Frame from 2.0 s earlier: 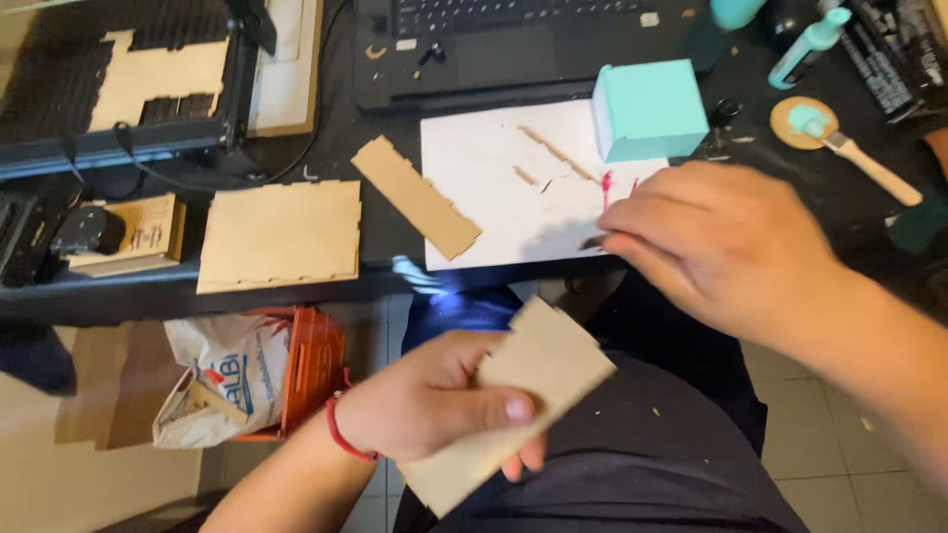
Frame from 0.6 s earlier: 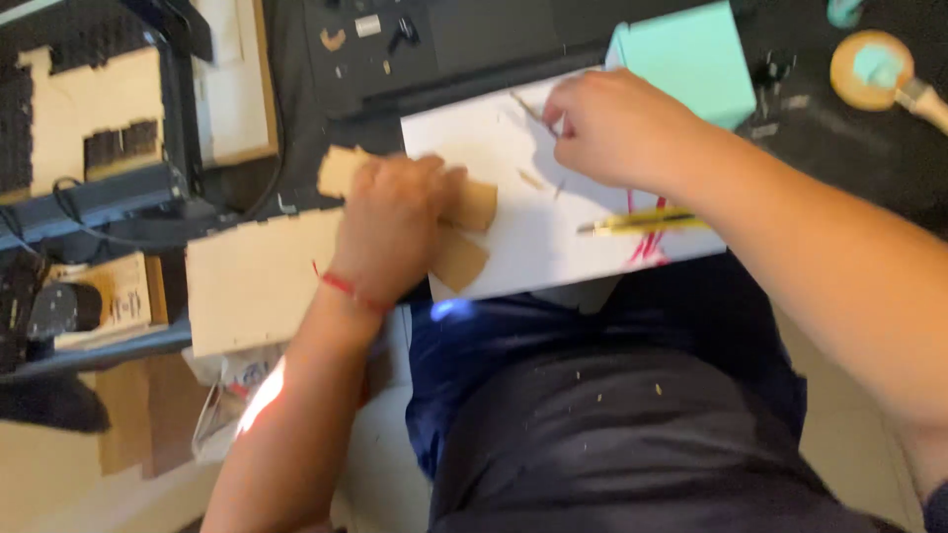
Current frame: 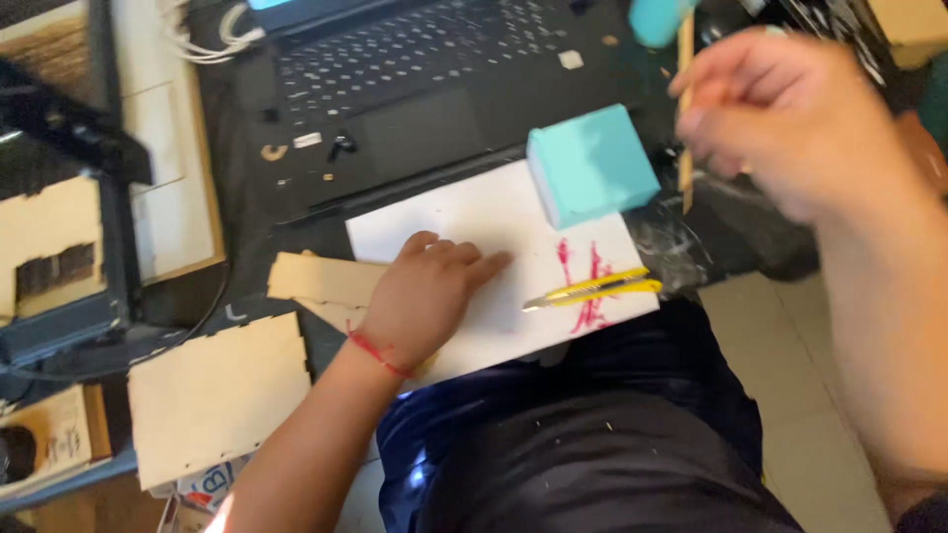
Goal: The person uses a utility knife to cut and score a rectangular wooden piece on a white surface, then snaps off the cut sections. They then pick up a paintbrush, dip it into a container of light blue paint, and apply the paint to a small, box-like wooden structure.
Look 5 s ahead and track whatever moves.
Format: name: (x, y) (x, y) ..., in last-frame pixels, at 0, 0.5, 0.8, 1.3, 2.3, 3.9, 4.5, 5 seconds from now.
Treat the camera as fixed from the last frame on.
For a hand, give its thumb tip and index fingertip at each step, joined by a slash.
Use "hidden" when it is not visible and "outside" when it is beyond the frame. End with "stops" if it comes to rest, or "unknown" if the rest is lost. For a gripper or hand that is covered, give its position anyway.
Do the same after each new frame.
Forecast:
rectangular notched wooden panel: (353, 284) (332, 267) stops
long thin wooden strip: (686, 111) (669, 196) (649, 201) stops
short wooden sliver: hidden hidden hidden (471, 268) (549, 312) hidden hidden hidden
flat wooden-handled paintbrush: (795, 168) (795, 168) (795, 168) (795, 168) (795, 168) (824, 157) outside outside
left hand: (462, 278)/(505, 258) (482, 281)/(482, 286) (483, 269)/(476, 276) (463, 257)/(458, 262) (548, 305)/(546, 304) (433, 473)/(427, 456) (514, 360)/(503, 345) (678, 50)/outside
right hand: (680, 124)/(682, 94) (679, 197)/(672, 178) (716, 146)/(720, 124) (503, 296)/(515, 285) (561, 313)/(560, 315) (823, 175)/(822, 165) outside outside

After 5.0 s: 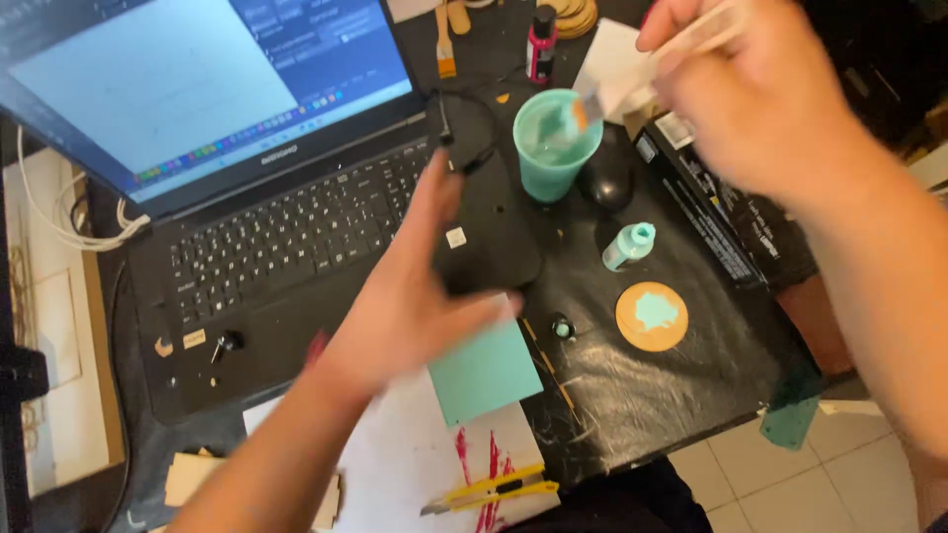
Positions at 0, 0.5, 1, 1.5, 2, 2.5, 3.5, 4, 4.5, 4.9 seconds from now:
flat wooden-handled paintbrush: (656, 68) (617, 142) (610, 173) (611, 178) (772, 107) (650, 189) (623, 180) (796, 168) (712, 328) (702, 322)
turquoise plastic cup: (555, 144) (583, 175) (596, 192) (599, 195) (583, 159) (606, 191) (607, 196) (583, 148) hidden hidden
left hand: (511, 309)/(441, 165) (593, 208)/(574, 82) (605, 217)/(592, 107) (613, 218)/(599, 114) (583, 212)/(551, 65) (612, 226)/(604, 108) (620, 222)/(607, 114) (591, 206)/(567, 88) unknown
right hand: (671, 63)/(652, 54) (616, 148)/(608, 144) (608, 173)/(608, 172) (612, 179)/(612, 177) (828, 80)/(826, 71) (660, 189)/(656, 185) (625, 185)/(624, 183) (843, 160)/(837, 145) (730, 346)/(722, 341) (715, 337)/(712, 332)

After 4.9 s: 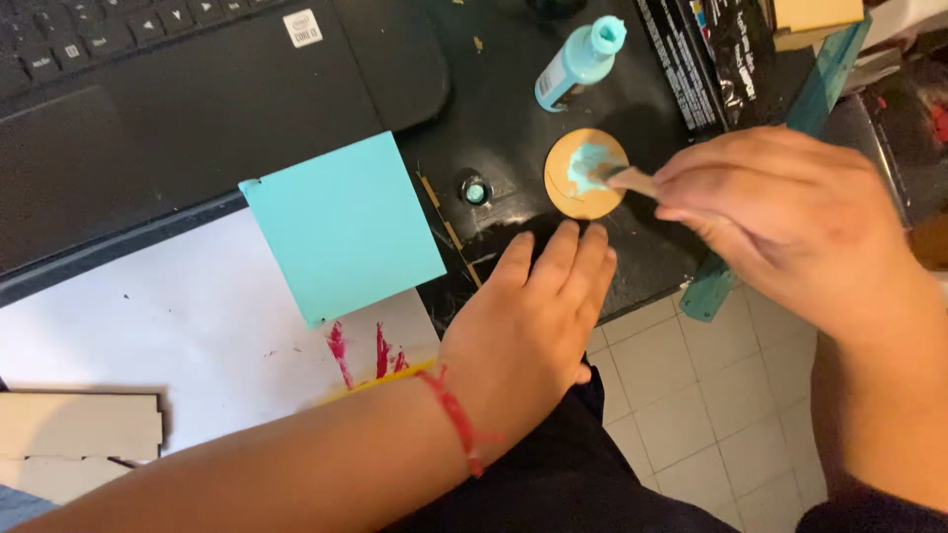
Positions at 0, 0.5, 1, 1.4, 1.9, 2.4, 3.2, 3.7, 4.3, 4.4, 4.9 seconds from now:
flat wooden-handled paintbrush: (659, 188) (660, 201) (660, 180) (663, 164) (674, 171) (664, 194) (674, 160) (650, 198) (654, 175) (646, 169) (653, 154)
left hand: (590, 377)/(609, 250) (593, 318)/(611, 237) (590, 311)/(616, 240) (594, 311)/(620, 240) (586, 322)/(624, 245) (582, 328)/(622, 249) (577, 324)/(621, 256) (571, 320)/(619, 255) stops
right hand: (672, 210)/(668, 203) (673, 222)/(667, 210) (663, 198)/(666, 190) (660, 188)/(670, 181) (679, 204)/(676, 193) (667, 215)/(664, 203) (667, 173)/(686, 161) (649, 216)/(658, 196) (656, 175)/(673, 161) (639, 179)/(658, 164) (636, 170)/(657, 158)

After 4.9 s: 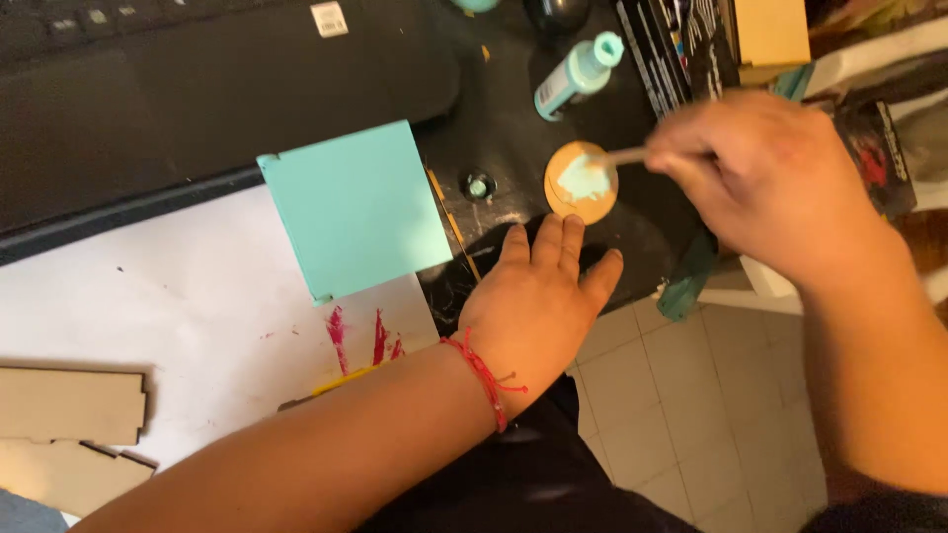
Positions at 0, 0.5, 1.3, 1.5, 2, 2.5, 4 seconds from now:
flat wooden-handled paintbrush: (652, 152) (656, 157) (657, 192) (652, 177) (640, 293) (549, 226) (714, 454)
light blue wooden box: (357, 210) (357, 210) (357, 210) (357, 210) (364, 215) (387, 233) (257, 485)
left hand: (569, 305)/(612, 250) (572, 306)/(609, 251) (317, 375)/(325, 373) (224, 326)/(225, 282) (305, 305)/(277, 226) (340, 317)/(280, 255) outside/(143, 364)
right hand: (636, 166)/(656, 155) (653, 172)/(671, 160) (648, 182)/(643, 180) (661, 155)/(647, 165) (667, 287)/(669, 274) (607, 261)/(580, 232) outside/(816, 504)

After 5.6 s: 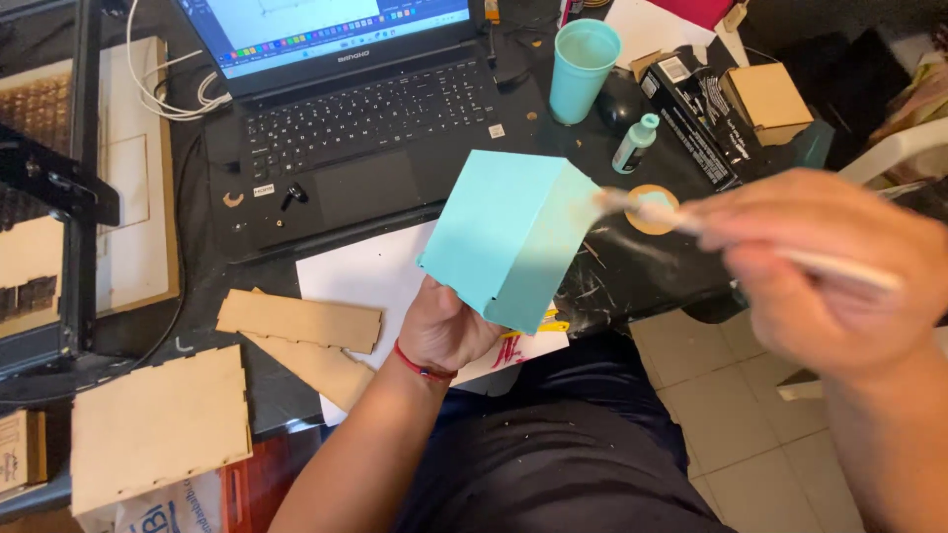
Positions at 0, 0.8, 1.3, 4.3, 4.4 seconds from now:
flat wooden-handled paintbrush: (741, 240) (760, 257) (828, 162) hidden hidden
light blue wooden box: (512, 237) (530, 233) (481, 222) hidden hidden
left hand: (456, 298)/(491, 220) (474, 290)/(509, 213) (451, 282)/(462, 219) unknown
right hand: (733, 239)/(714, 220) (782, 296)/(752, 272) (842, 161)/(826, 153) (698, 193)/(699, 197) (703, 190)/(696, 192)

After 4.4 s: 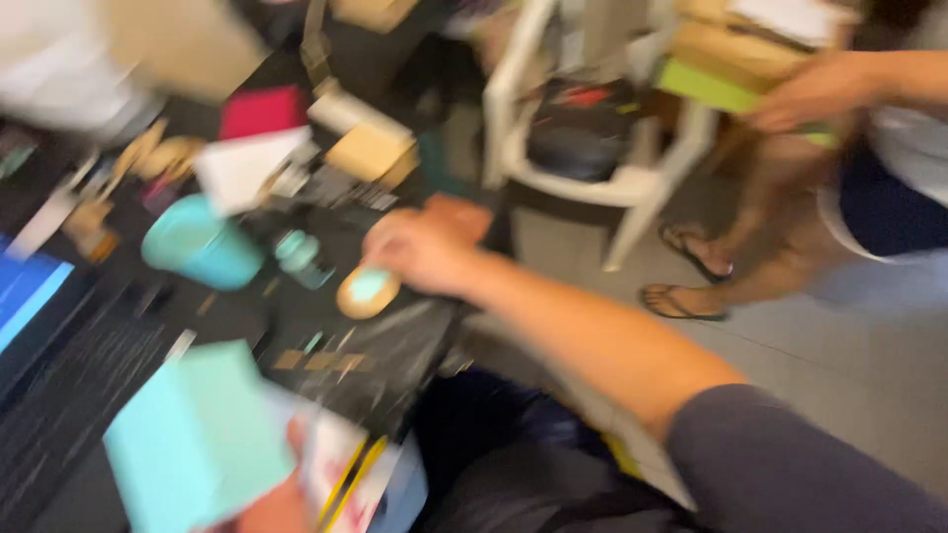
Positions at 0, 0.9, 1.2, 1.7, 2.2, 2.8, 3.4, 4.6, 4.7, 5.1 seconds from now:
flat wooden-handled paintbrush: hidden (367, 246) (367, 244) (365, 251) (377, 238) (363, 239) (296, 465) (338, 395) (342, 413) (385, 469)
light blue wooden box: hidden (171, 476) (163, 480) (157, 481) (157, 486) (160, 487) (185, 487) (217, 472) stops
right hand: (372, 254)/(372, 257) (363, 262)/(379, 271) (357, 253)/(364, 263) (360, 260)/(372, 271) (372, 245)/(381, 254) (353, 250)/(364, 258) (296, 493)/(292, 471) (301, 390)/(291, 396) (313, 413)/(302, 413) (355, 461)/(342, 483)

